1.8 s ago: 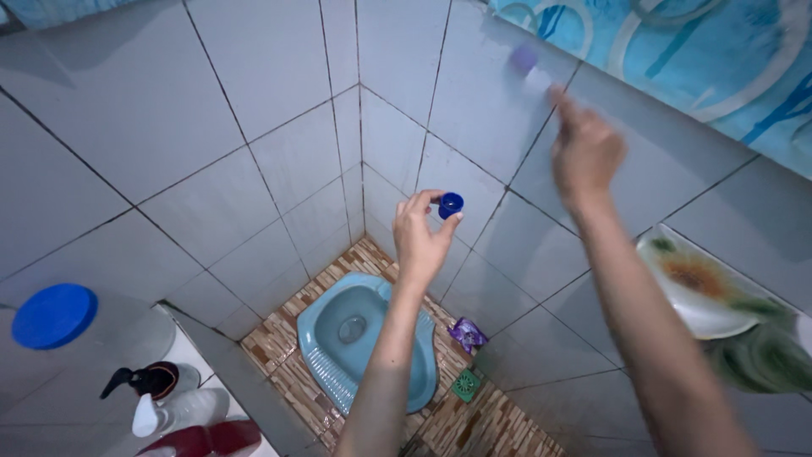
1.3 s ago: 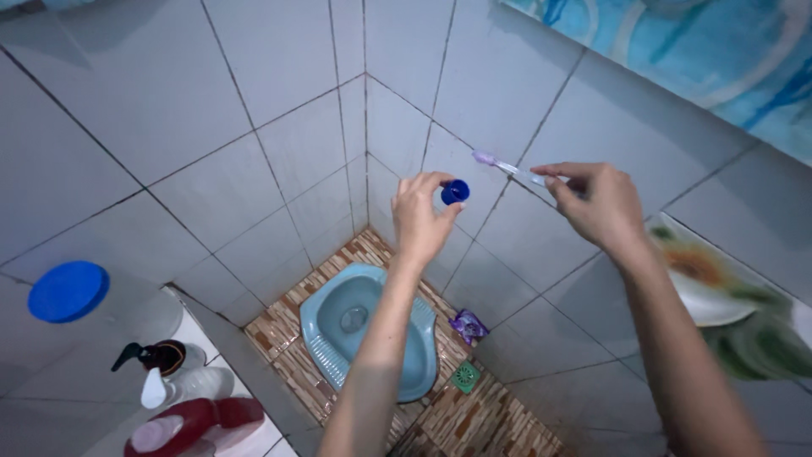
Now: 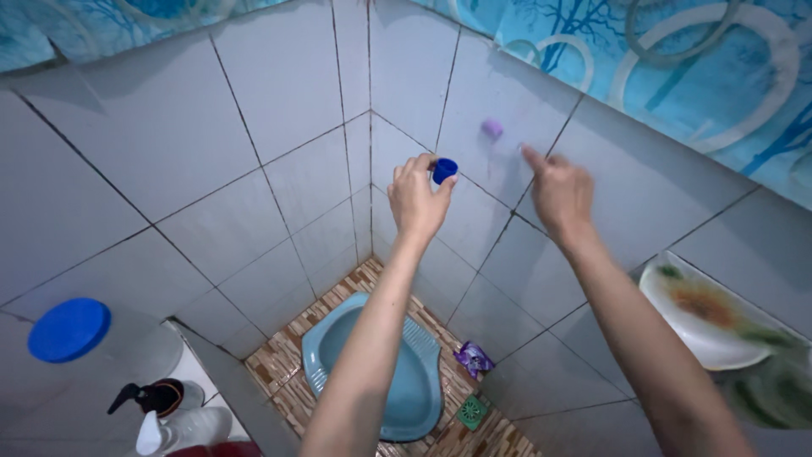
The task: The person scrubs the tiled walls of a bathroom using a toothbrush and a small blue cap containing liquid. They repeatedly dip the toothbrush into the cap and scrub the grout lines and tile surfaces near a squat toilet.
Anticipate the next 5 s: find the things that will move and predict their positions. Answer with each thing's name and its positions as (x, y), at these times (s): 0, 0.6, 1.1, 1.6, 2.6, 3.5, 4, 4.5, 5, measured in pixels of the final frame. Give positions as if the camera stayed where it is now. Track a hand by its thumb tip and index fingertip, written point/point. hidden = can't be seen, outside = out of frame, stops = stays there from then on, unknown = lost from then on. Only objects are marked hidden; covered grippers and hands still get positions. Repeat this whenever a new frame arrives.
small blue cap: (444, 170) (438, 177) (459, 185) (475, 206) (411, 215) (415, 220) (416, 228) (417, 227) (431, 227)
purple-headed toothbrush: (518, 147) (557, 113) (560, 122) (548, 186) (502, 166) (495, 136) (509, 177) (538, 159) (494, 179)
left hand: (453, 179)/(437, 162) (447, 185)/(433, 166) (468, 195)/(455, 176) (484, 213)/(470, 195) (420, 226)/(407, 207) (422, 231)/(410, 214) (423, 237)/(411, 220) (427, 237)/(413, 219) (441, 240)/(428, 222)
right hand: (555, 158)/(533, 139) (566, 142)/(557, 114) (575, 149)/(565, 123) (584, 207)/(560, 180) (519, 200)/(506, 177) (512, 174)/(502, 151) (521, 195)/(512, 178) (551, 196)/(544, 175) (518, 200)/(507, 184)

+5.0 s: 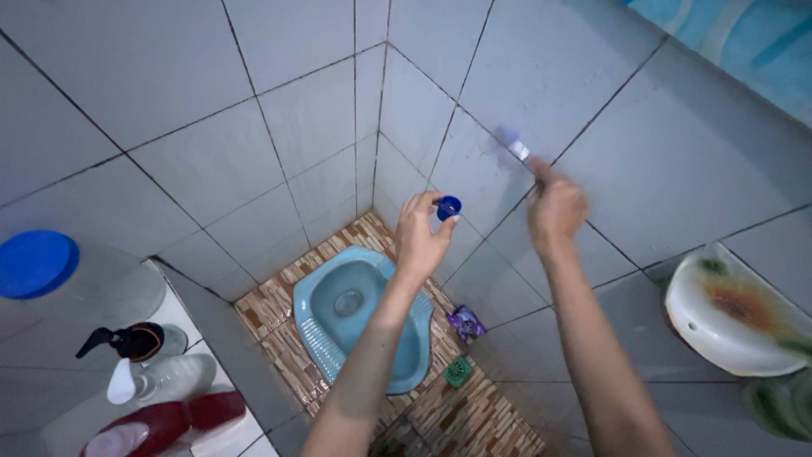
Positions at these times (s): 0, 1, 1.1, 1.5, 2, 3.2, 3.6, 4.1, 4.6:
small blue cap: (448, 207) (441, 186) (442, 177) (418, 190) (408, 196) (379, 221) (402, 237) (524, 307) (607, 297)
purple-headed toothbrush: (525, 156) (561, 102) (584, 55) (548, 44) (526, 45) (459, 166) (479, 202) (607, 329) (673, 323)
left hand: (457, 222)/(445, 201) (449, 198)/(435, 175) (451, 192)/(437, 169) (429, 202)/(414, 180) (418, 205)/(403, 185) (388, 229)/(375, 212) (413, 246)/(398, 230) (529, 322)/(526, 294) (612, 313)/(611, 281)
right hand: (549, 183)/(539, 163) (580, 135)/(568, 110) (590, 117)/(580, 86) (565, 100)/(552, 70) (544, 95)/(531, 70) (478, 178)/(464, 159) (497, 217)/(487, 198) (631, 351)/(625, 328) (722, 350)/(713, 328)

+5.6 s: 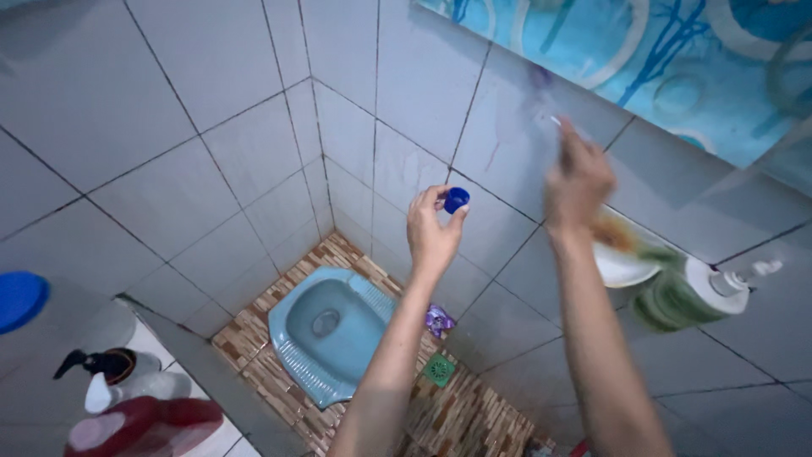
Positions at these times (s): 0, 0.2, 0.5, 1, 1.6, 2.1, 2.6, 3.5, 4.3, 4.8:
small blue cap: (455, 199) (444, 207) (436, 212) (442, 212) (483, 230) (484, 231) (482, 234) (542, 221) (491, 224) (467, 221)
purple-headed toothbrush: (554, 114) (565, 113) (510, 90) (539, 101) (569, 126) (571, 202) (606, 183) (610, 225) (568, 194) (590, 146)
left hand: (465, 214)/(449, 194) (454, 218)/(439, 198) (444, 223)/(431, 203) (451, 223)/(437, 204) (489, 238)/(478, 218) (489, 240)/(478, 217) (490, 244)/(480, 221) (548, 232)/(541, 207) (499, 231)/(485, 211) (478, 232)/(465, 210)
right hand: (569, 153)/(564, 124) (575, 146)/(570, 119) (529, 124)/(522, 100) (556, 145)/(548, 115) (590, 175)/(583, 139) (598, 228)/(590, 201) (613, 220)/(603, 194) (649, 241)/(636, 229) (595, 210)/(584, 192) (592, 193)/(577, 171)

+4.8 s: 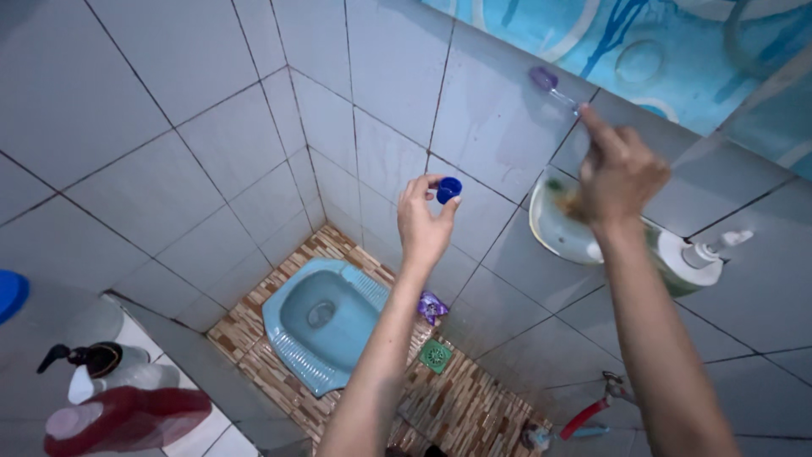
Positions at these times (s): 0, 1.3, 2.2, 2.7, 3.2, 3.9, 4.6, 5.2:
small blue cap: (448, 190) (433, 196) (412, 201) (407, 219) (408, 222) (432, 230) (442, 232) (451, 236)
purple-headed toothbrush: (575, 107) (498, 144) (475, 166) (472, 164) (506, 161) (513, 183) (515, 202) (507, 204)
left hand: (459, 201)/(445, 179) (441, 204)/(425, 182) (421, 213)/(405, 193) (417, 229)/(401, 209) (420, 235)/(405, 216) (441, 238)/(428, 218) (450, 240)/(439, 219) (458, 245)/(448, 224)
right hand: (577, 157)/(562, 134) (533, 143)/(514, 129) (501, 170)/(479, 152) (496, 182)/(479, 162) (506, 197)/(509, 201) (511, 203)/(510, 207) (519, 213)/(517, 216) (515, 218)/(513, 221)

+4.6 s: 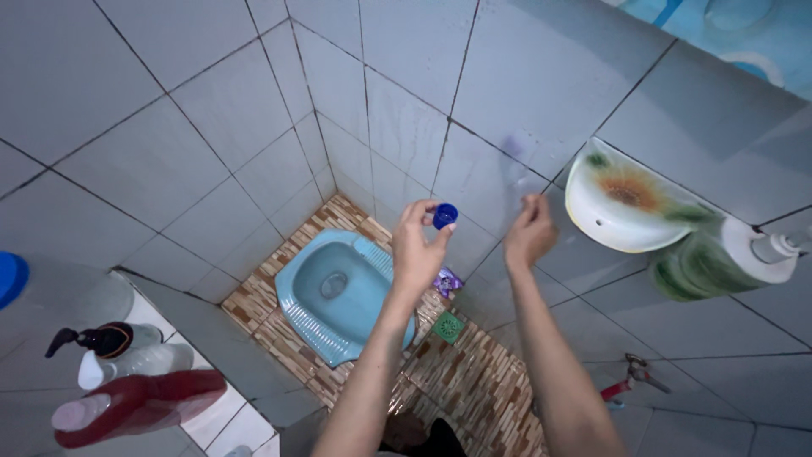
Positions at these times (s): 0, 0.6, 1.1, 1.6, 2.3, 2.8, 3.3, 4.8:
small blue cap: (444, 216) (455, 221) (446, 221) (448, 227) (517, 218) (508, 187) (480, 198) (426, 224)
purple-headed toothbrush: (525, 182) (516, 182) (513, 208) (498, 232) (569, 231) (596, 156) (650, 109) (533, 141)
left hand: (453, 225)/(441, 202) (462, 231)/(451, 208) (452, 232)/(442, 209) (455, 237)/(447, 213) (523, 229)/(520, 203) (515, 197)/(505, 174) (489, 209)/(478, 186) (438, 235)/(423, 214)
right hand: (529, 193)/(527, 196) (525, 198)/(522, 202) (526, 211)/(520, 217) (505, 243)/(494, 252) (606, 238)/(603, 232) (637, 166)/(634, 158) (676, 146)/(669, 144) (550, 133)/(546, 136)

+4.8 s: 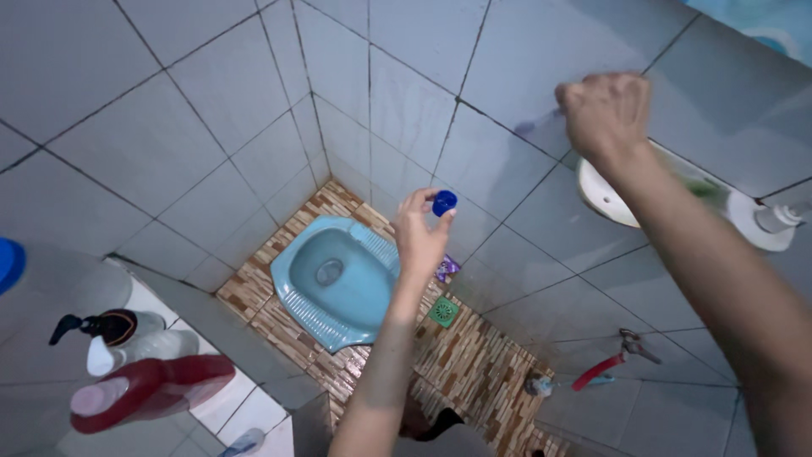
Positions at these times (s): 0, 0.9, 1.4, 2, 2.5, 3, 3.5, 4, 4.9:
small blue cap: (443, 203) (472, 242) (475, 227) (459, 236) (457, 235) (457, 236) (459, 232) (448, 229) (419, 223)
purple-headed toothbrush: (548, 119) (513, 251) (530, 226) (555, 193) (521, 229) (509, 237) (500, 222) (491, 215) (468, 221)
left hand: (455, 214)/(439, 193) (471, 253)/(470, 230) (476, 238)/(471, 218) (462, 245)/(456, 227) (459, 246)/(453, 227) (461, 244)/(455, 226) (462, 242)/(455, 224) (451, 238)/(445, 219) (424, 232)/(415, 216)
right hand: (566, 111)/(562, 114) (531, 254)/(536, 251) (556, 239)/(558, 232) (550, 226)/(549, 220) (537, 244)/(539, 240) (526, 239)/(531, 240) (516, 228)/(519, 232) (505, 217)/(509, 220) (480, 222)/(483, 228)

